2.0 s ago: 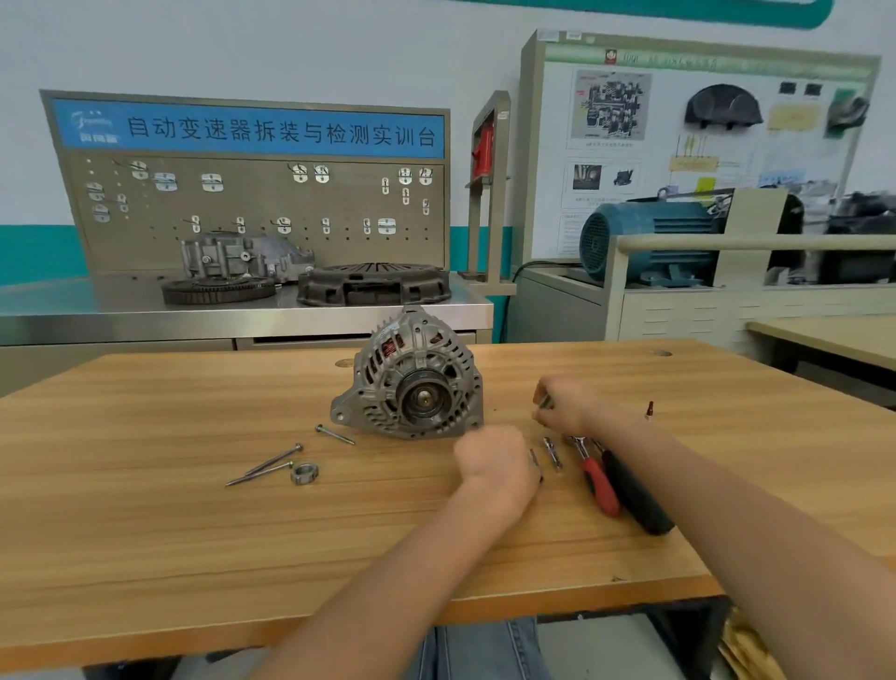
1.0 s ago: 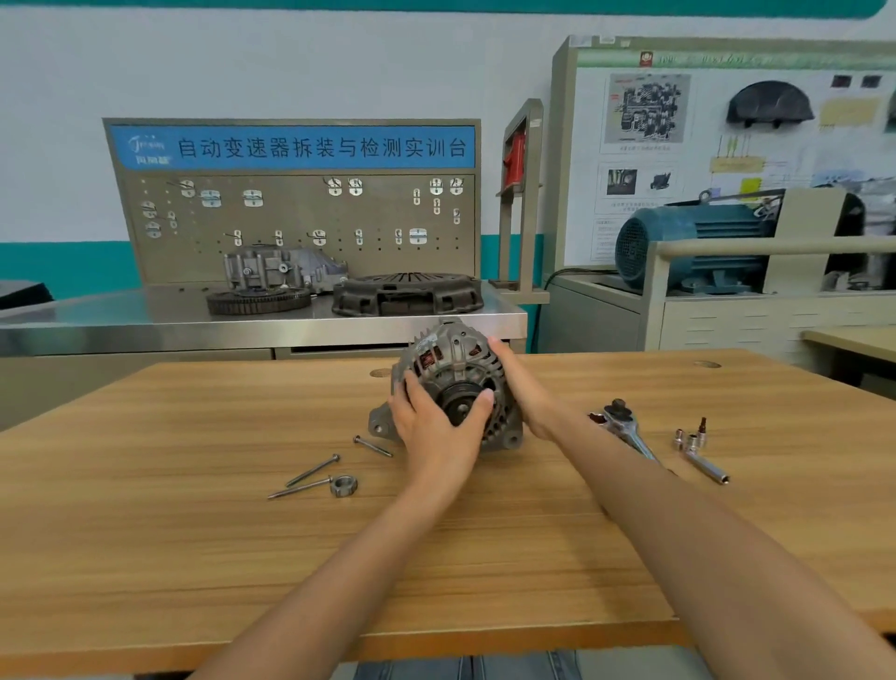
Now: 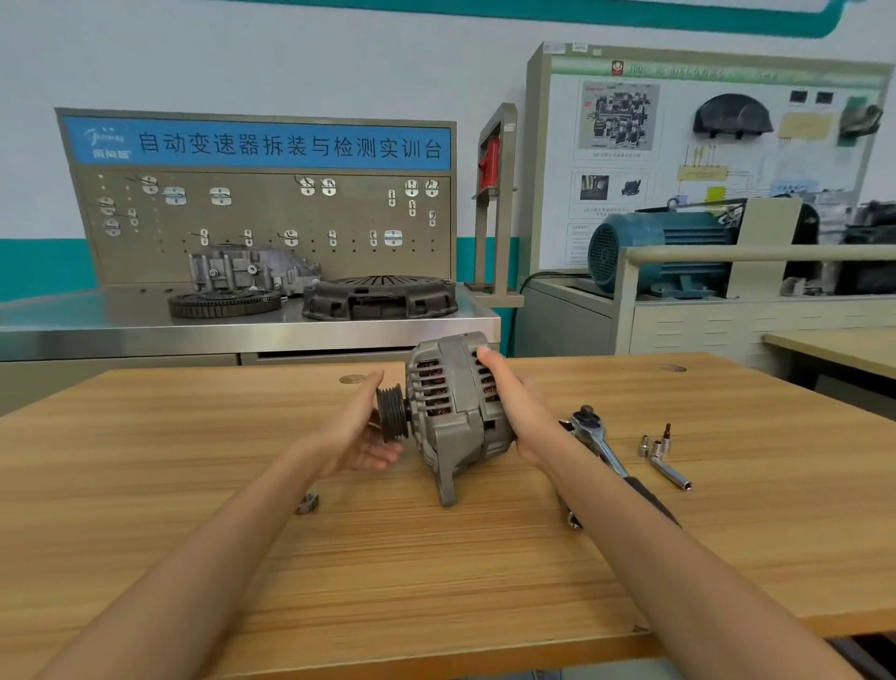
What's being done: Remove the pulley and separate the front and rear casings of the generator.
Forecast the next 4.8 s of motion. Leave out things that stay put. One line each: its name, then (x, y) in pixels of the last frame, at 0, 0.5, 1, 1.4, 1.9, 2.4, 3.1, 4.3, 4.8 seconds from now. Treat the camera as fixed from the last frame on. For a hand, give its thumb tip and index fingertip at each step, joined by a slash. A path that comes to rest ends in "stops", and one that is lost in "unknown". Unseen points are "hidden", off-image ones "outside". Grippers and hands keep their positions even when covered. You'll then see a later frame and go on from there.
black ribbed pulley: (392, 412) (387, 419) (333, 426) (268, 436) (249, 448) stops
gray generator front casing: (440, 408) (437, 410) (438, 409) (438, 410) (427, 416) (432, 402) (416, 380) (426, 417) (434, 416)
gray generator rear casing: (489, 401) (487, 405) (486, 408) (484, 408) (472, 416) (474, 421) (432, 433) (445, 476) (431, 480)
left hand: (388, 375)/(408, 434) (398, 386)/(409, 403) (340, 396)/(340, 431) (294, 417)/(266, 419) (397, 352)/(393, 357) (422, 356)/(415, 359) (377, 357)/(392, 373) (357, 381)/(395, 394) (373, 374)/(397, 383)
right hand: (477, 350)/(469, 373) (478, 351)/(468, 375) (478, 351)/(466, 378) (480, 349)/(466, 377) (482, 355)/(494, 387) (499, 344)/(477, 378) (464, 360)/(466, 373) (470, 345)/(473, 367) (497, 372)/(471, 385)

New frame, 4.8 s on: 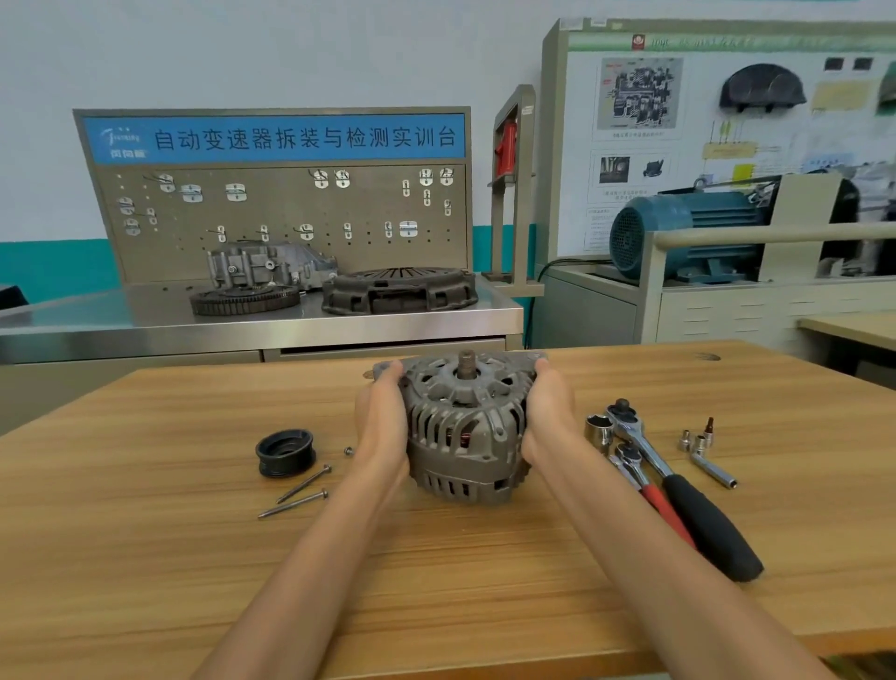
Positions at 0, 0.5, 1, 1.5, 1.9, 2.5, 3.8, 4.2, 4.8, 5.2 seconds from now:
gray generator front casing: (466, 414) (475, 204) (458, 303) (464, 295) (423, 339) (417, 375) (408, 359) stops
gray generator rear casing: (469, 481) (466, 508) (466, 508) (466, 508) (466, 508) (466, 508) (471, 513) (470, 500) (467, 513) (467, 513)
copper-wound stator ring: hidden (474, 454) (474, 454) (474, 454) (474, 454) (474, 454) (474, 445) (474, 432) (468, 444) (474, 425)
rotor with fan and shaft: hidden (478, 423) (478, 423) (478, 423) (478, 423) (478, 423) (480, 422) (478, 407) (483, 469) (483, 469)
left hand: (404, 371)/(428, 380) (390, 134)/(415, 143) (399, 267)/(388, 242) (444, 280)/(417, 248) (372, 307)/(378, 347) (371, 377)/(379, 379) (473, 488)/(449, 383) (467, 463)/(446, 375) (454, 498)/(427, 372) (481, 460)/(456, 370)
right hand: (531, 367)/(502, 381) (564, 169)/(511, 166) (520, 280)/(511, 284) (512, 255)/(499, 291) (465, 325)/(471, 331) (486, 367)/(466, 383) (506, 500)/(493, 392) (500, 476)/(487, 387) (487, 508)/(496, 380) (491, 480)/(488, 380)

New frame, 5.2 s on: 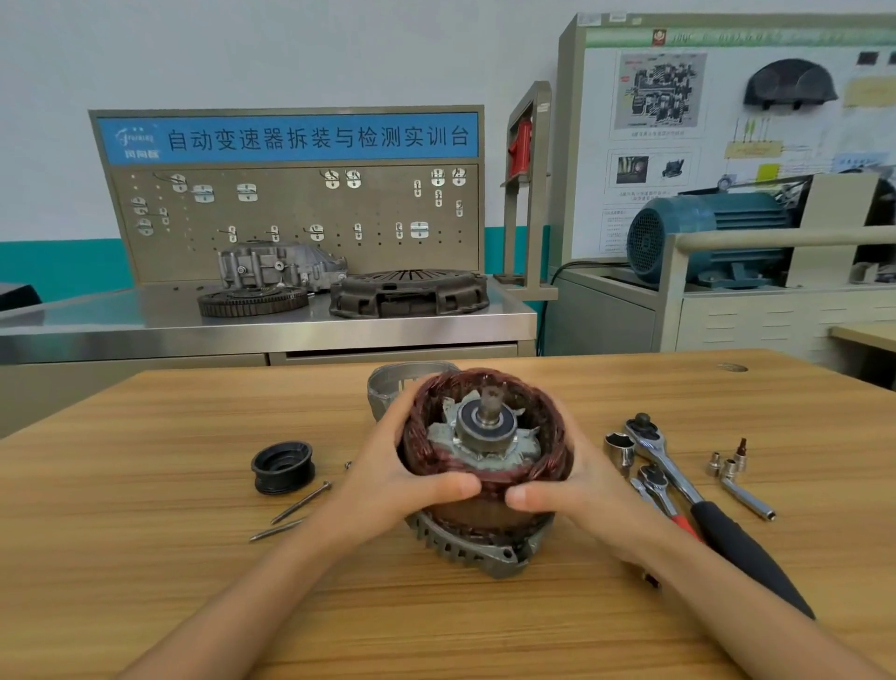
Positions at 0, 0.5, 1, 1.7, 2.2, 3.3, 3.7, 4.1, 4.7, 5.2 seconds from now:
gray generator rear casing: (476, 544) (476, 544) (476, 544) (476, 544) (476, 544) (476, 544) (476, 544) (463, 536) (436, 525) (415, 505)
copper-wound stator ring: (484, 449) (494, 445) (510, 444) (512, 397) (506, 320) (529, 403) stops
rotor with fan and shaft: (484, 435) (484, 435) (484, 435) (484, 435) (484, 435) (484, 435) (484, 435) (468, 491) (441, 470) (423, 456)
left hand: (492, 491)/(464, 385) (496, 472)/(471, 370) (511, 467)/(483, 364) (506, 397)/(481, 322) (506, 295)/(493, 283) (511, 394)/(500, 351) (440, 411)/(456, 401) (414, 433)/(433, 436) (377, 431)/(384, 442) (409, 437)/(387, 375)
right hand: (502, 512)/(500, 396) (513, 491)/(507, 384) (524, 474)/(519, 374) (529, 397)/(520, 334) (522, 294)/(510, 288) (534, 394)/(551, 353) (516, 443)/(489, 392) (485, 432)/(481, 388) (476, 417)/(457, 397) (431, 439)/(468, 381)

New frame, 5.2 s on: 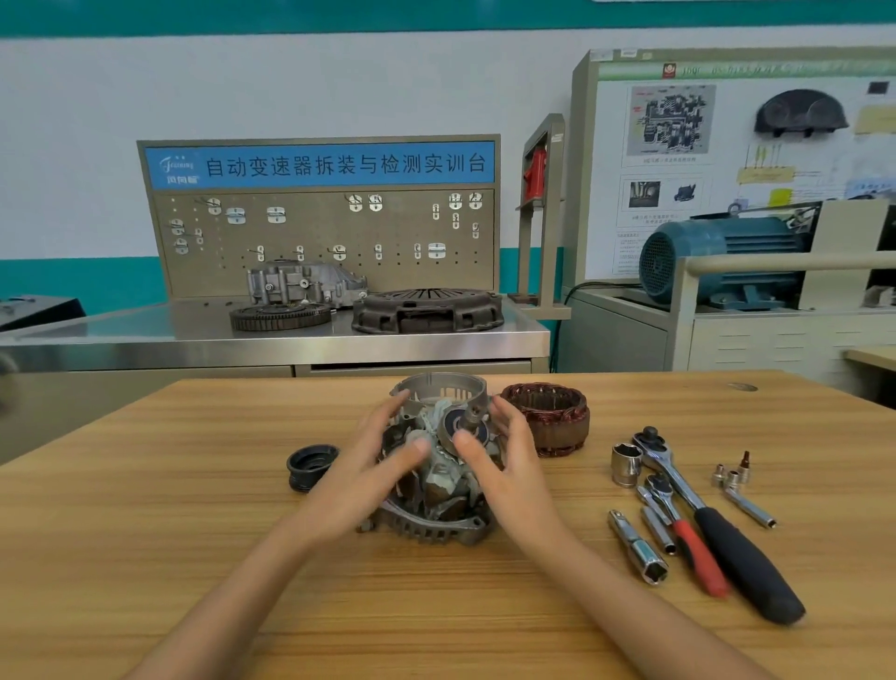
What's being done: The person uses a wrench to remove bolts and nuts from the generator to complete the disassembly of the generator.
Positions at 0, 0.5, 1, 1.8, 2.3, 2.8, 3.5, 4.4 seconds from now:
copper-wound stator ring: (546, 418) (546, 418) (546, 418) (546, 418) (546, 418) (546, 418) (534, 405) (521, 411)
rotor with fan and shaft: (447, 454) (449, 456) (453, 430) (565, 472) (560, 477) stops
left hand: (434, 437)/(413, 383) (449, 503)/(441, 412) (458, 476)/(426, 383) (571, 416)/(560, 450) (550, 435)/(560, 451) (450, 521)/(429, 428) (453, 396)/(434, 372) (463, 385)/(455, 405)
right hand: (454, 439)/(486, 390) (433, 500)/(465, 428) (443, 458)/(466, 393) (553, 401)/(557, 456) (542, 424)/(562, 451) (530, 408)/(554, 383) (549, 379)/(554, 370) (507, 396)/(509, 410)

